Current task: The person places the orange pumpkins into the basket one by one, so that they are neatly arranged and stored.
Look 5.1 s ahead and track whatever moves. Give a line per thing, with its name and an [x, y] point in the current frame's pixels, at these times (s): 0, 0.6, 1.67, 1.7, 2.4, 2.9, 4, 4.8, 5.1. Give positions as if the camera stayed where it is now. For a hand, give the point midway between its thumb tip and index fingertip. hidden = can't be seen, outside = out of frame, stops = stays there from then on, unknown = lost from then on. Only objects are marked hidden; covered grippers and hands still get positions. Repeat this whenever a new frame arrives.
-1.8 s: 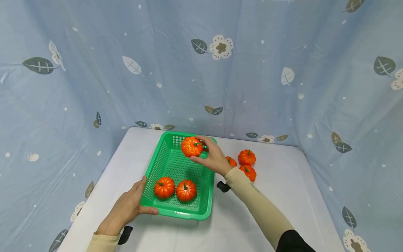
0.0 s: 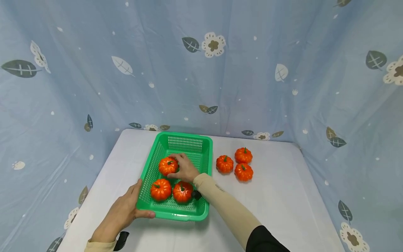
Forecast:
right hand: [165, 166] [164, 170] [167, 171] [167, 171] [166, 170] [169, 164] [214, 160] [244, 165] [247, 166]

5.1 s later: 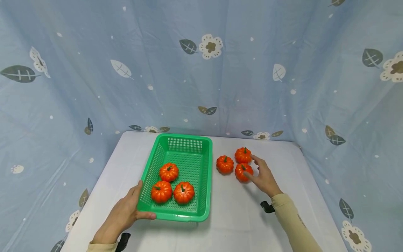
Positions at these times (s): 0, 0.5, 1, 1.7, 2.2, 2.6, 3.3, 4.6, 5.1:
small orange pumpkin: [244, 173] [244, 172] [243, 172] [243, 172] [243, 172] [243, 170] [237, 170] [210, 165] [198, 165]
right hand: [247, 166] [244, 170] [242, 172] [241, 173] [242, 172] [242, 172] [235, 171] [208, 167] [194, 167]

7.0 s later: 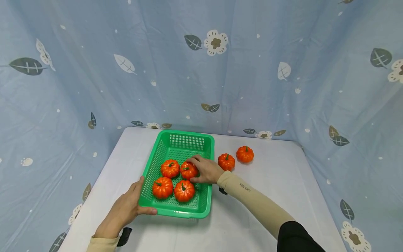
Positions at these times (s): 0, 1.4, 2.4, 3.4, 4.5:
right hand: [185, 172] [189, 174] [188, 173] [219, 155] [225, 164]

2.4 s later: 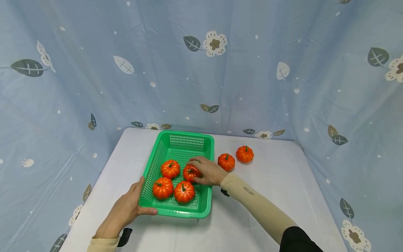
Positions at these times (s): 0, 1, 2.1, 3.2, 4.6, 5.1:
small orange pumpkin: [226, 162] [226, 162] [226, 162] [225, 164] [222, 150] [209, 143]
right hand: [188, 173] [218, 156] [225, 164] [223, 165] [219, 150] [206, 144]

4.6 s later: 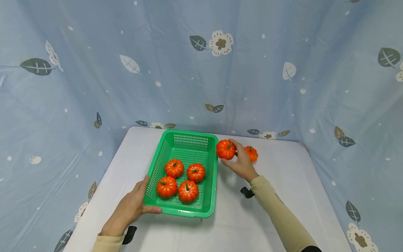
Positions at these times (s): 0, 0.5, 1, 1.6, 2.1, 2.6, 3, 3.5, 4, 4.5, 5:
small orange pumpkin: [226, 150] [214, 143] [195, 133] [189, 135] [185, 135] [182, 144] [182, 150] stops
right hand: [223, 150] [211, 144] [191, 135] [185, 135] [181, 135] [178, 144] [179, 149] [180, 153] [180, 152] stops

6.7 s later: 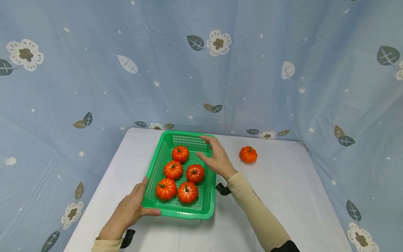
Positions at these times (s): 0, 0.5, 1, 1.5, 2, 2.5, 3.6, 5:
right hand: [197, 145] [220, 144] [238, 149] [247, 154] [251, 155] [252, 153] [246, 154] [243, 158]

